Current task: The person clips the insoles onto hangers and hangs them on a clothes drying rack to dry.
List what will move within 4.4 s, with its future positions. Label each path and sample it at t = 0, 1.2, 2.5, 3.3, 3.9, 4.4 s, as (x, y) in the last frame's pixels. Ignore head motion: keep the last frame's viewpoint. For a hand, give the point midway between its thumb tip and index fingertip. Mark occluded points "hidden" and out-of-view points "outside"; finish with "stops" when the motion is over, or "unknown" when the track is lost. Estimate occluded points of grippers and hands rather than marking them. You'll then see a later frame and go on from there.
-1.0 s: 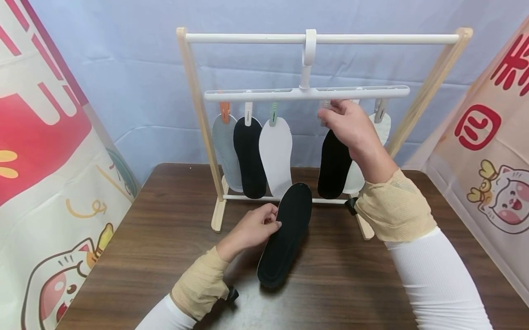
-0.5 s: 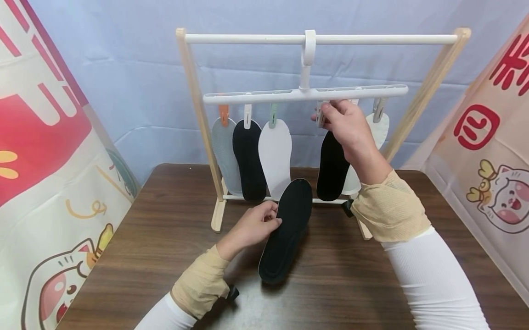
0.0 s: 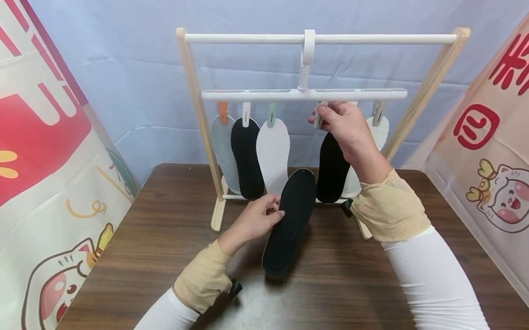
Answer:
black insole: (291, 223) (304, 196) (310, 185) (312, 180) stops
left hand: (288, 209) (301, 186) (305, 175) (306, 170) stops

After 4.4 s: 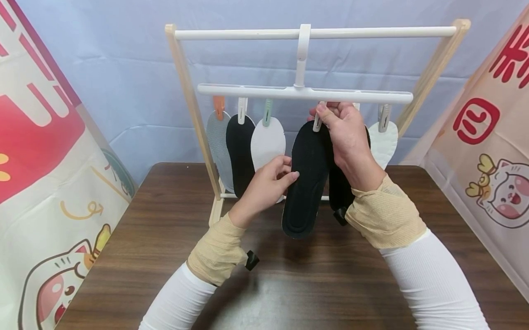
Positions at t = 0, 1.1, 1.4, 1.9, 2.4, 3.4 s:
black insole: (308, 179) (303, 174) (303, 171) (302, 169) (302, 167) (310, 159)
left hand: (302, 169) (297, 170) (295, 174) (294, 176) (291, 184) (273, 202)
right hand: (324, 103) (321, 108) (320, 109) (321, 114) (317, 135) (319, 172)

